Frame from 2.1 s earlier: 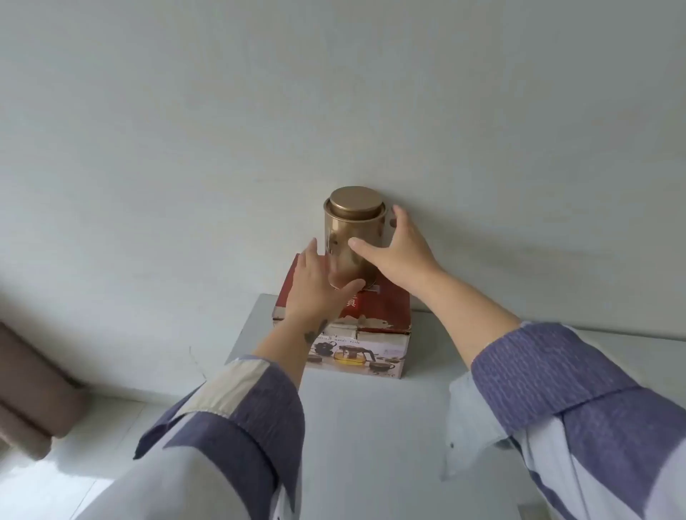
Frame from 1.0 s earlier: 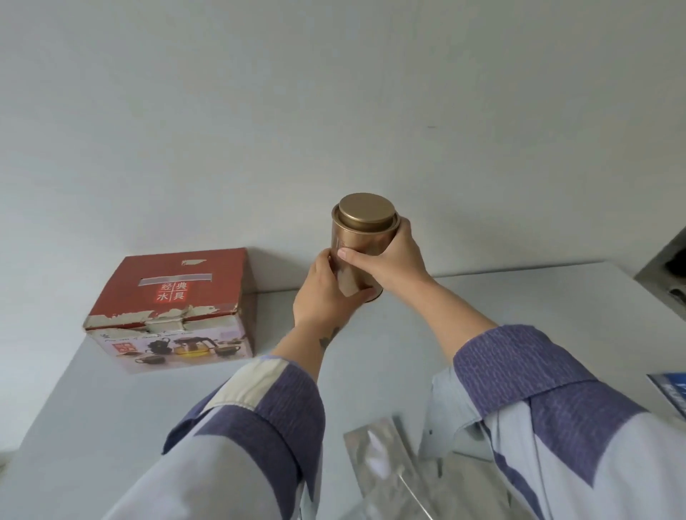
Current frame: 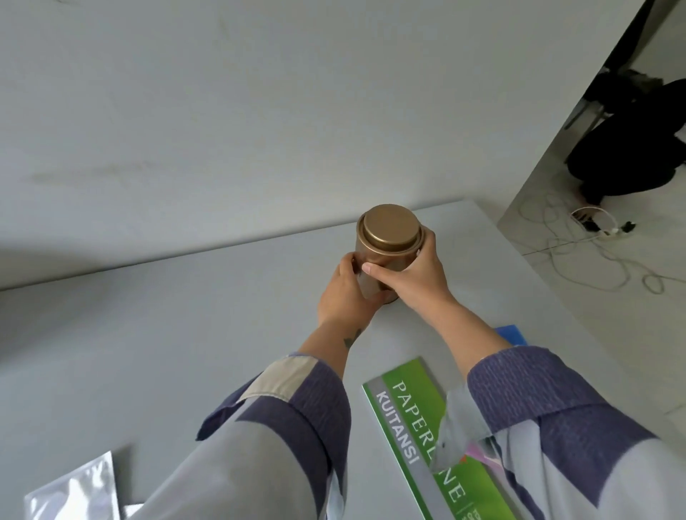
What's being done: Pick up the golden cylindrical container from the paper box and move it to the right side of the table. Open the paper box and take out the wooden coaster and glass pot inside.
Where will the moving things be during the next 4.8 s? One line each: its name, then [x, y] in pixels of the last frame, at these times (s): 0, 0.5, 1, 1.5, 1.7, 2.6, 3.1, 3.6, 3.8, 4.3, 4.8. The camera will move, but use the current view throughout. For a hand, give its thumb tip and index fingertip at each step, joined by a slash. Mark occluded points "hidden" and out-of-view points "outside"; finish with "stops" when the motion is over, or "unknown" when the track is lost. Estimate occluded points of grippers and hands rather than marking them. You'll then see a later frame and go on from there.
golden cylindrical tin: [387, 251] [395, 262] stops
left hand: [394, 288]/[358, 257] [363, 295]/[339, 247] [132, 284]/[108, 220] outside outside outside outside outside outside outside outside
right hand: [365, 267]/[407, 225] [376, 268]/[445, 210] [176, 257]/[204, 191] outside outside outside outside outside outside outside outside

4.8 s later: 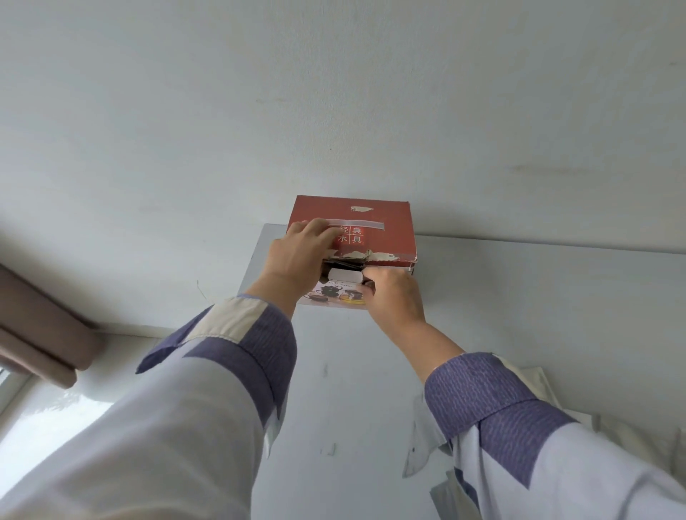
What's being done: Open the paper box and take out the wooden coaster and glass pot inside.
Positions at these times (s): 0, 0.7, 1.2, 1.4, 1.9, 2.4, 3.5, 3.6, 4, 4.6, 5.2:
round wooden coaster: hidden hidden hidden hidden [380, 237] [380, 237] [376, 241] [375, 240] [373, 238] [479, 227] [570, 262]
left hand: [313, 252]/[338, 222] [303, 169]/[309, 152] [317, 181]/[328, 143] [322, 188]/[330, 145] [332, 218]/[326, 181] [315, 245]/[314, 219] [280, 273]/[282, 254] [278, 272]/[281, 252] [277, 271]/[280, 249] [406, 241]/[397, 214] [406, 272]/[410, 225]
right hand: [364, 280]/[366, 287] [380, 292]/[364, 284] [384, 285]/[372, 297] [380, 283]/[362, 283] [424, 255]/[424, 228] [428, 265]/[425, 250] [379, 244]/[390, 225] [360, 250]/[381, 222] [353, 257]/[376, 224] [458, 241]/[489, 211] [549, 271]/[577, 253]

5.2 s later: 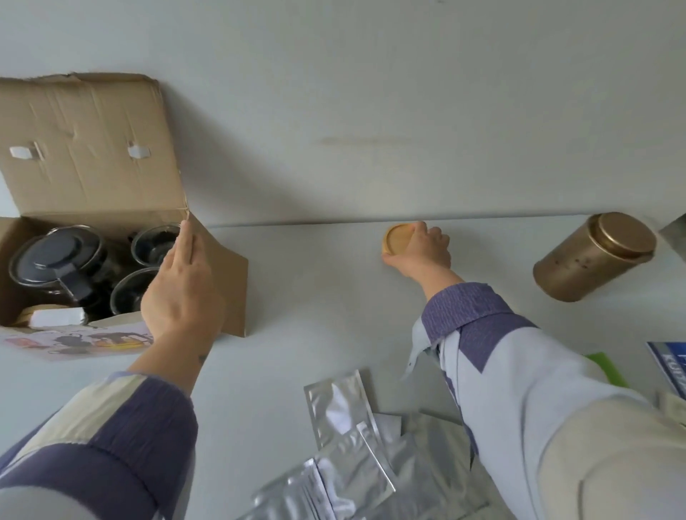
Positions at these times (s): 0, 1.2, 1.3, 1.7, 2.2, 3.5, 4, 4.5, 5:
round wooden coaster: [34, 314] [34, 314] [34, 314] [34, 314] [30, 311] [268, 237] [321, 239] [338, 237] [337, 240]
left hand: [184, 287]/[185, 225] [35, 272]/[19, 228] outside outside outside [194, 239]/[187, 208] [178, 282]/[178, 207] stops
right hand: [384, 254]/[415, 231] [143, 269]/[144, 244] [84, 280]/[81, 267] [26, 310]/[34, 292] [21, 307]/[34, 296] [251, 273]/[286, 205] [301, 259]/[340, 226] [317, 252]/[357, 222] [309, 267]/[358, 217]

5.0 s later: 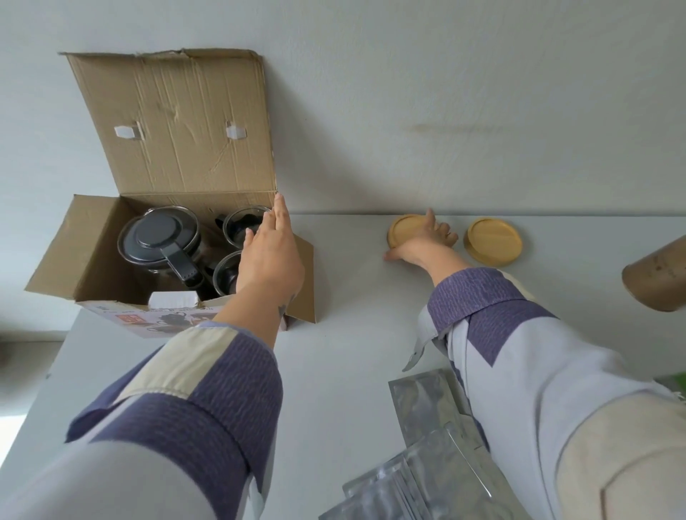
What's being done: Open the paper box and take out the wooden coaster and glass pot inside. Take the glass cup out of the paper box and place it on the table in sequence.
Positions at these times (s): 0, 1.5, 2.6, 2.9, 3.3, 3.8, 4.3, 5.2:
glass teapot with black lid: [164, 247] [166, 244] [144, 235] [139, 217] [159, 172] [312, 157] [356, 245] [334, 236]
left hand: [270, 266]/[270, 191] [119, 277]/[98, 249] [120, 281]/[103, 253] [118, 290]/[105, 258] [116, 303]/[98, 260] [246, 243]/[223, 204] [278, 266]/[263, 212] [270, 261]/[247, 205]
right hand: [383, 259]/[435, 209] [185, 273]/[213, 234] [145, 246]/[182, 220] [140, 216]/[182, 197] [165, 165]/[201, 159] [326, 156]/[358, 140] [366, 254]/[392, 237] [324, 242]/[376, 222]

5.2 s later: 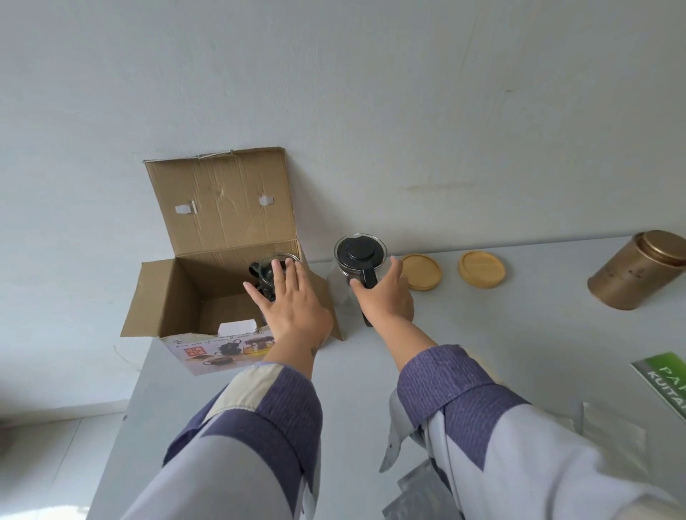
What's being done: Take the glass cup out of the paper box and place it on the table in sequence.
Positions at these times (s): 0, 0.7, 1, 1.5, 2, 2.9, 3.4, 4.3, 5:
glass cup with black handle: [273, 270] [273, 270] [273, 270] [273, 270] [261, 272] [285, 237] [410, 257] [444, 343] [445, 343]
left hand: [315, 295]/[294, 254] [245, 322]/[206, 294] [246, 322]/[207, 293] [218, 310]/[167, 278] [217, 312]/[162, 278] [234, 295]/[188, 265] [339, 298]/[315, 260] [313, 314]/[305, 263] [290, 292]/[259, 263]
right hand: [356, 276]/[392, 258] [259, 288]/[291, 276] [257, 295]/[266, 272] [264, 266]/[291, 257] [248, 282]/[294, 256] [268, 255]/[307, 219] [384, 271]/[420, 248] [425, 360]/[457, 333] [339, 307]/[373, 273]

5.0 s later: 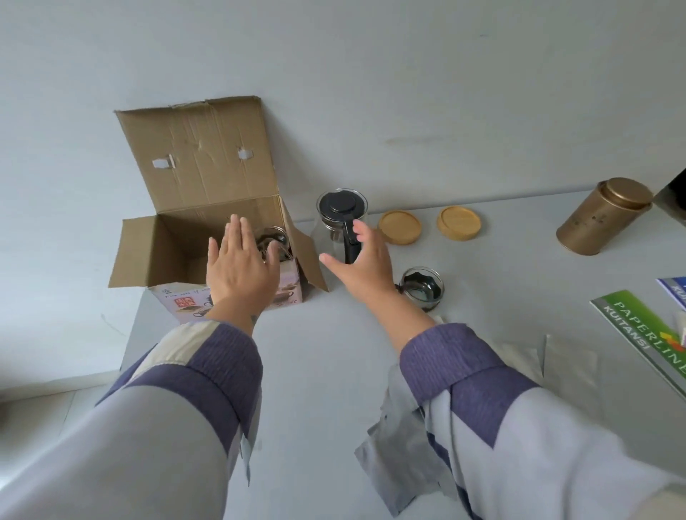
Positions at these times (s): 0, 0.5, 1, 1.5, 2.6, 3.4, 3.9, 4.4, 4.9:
glass cup with black handle: [273, 247] [273, 247] [257, 253] [255, 217] [474, 260] [481, 281] [493, 282] stops
left hand: [274, 241]/[242, 215] [231, 268]/[206, 244] [231, 269]/[206, 244] [231, 269]/[205, 244] [302, 276]/[287, 226] [297, 272]/[286, 228] [302, 262]/[286, 232] [214, 259]/[196, 241] [204, 264]/[201, 250]
right hand: [323, 254]/[354, 223] [253, 258]/[265, 219] [249, 271]/[264, 235] [237, 239]/[262, 186] [458, 269]/[489, 253] [464, 293]/[499, 276] [453, 265]/[487, 229] [285, 234]/[292, 200] [256, 261]/[272, 243]

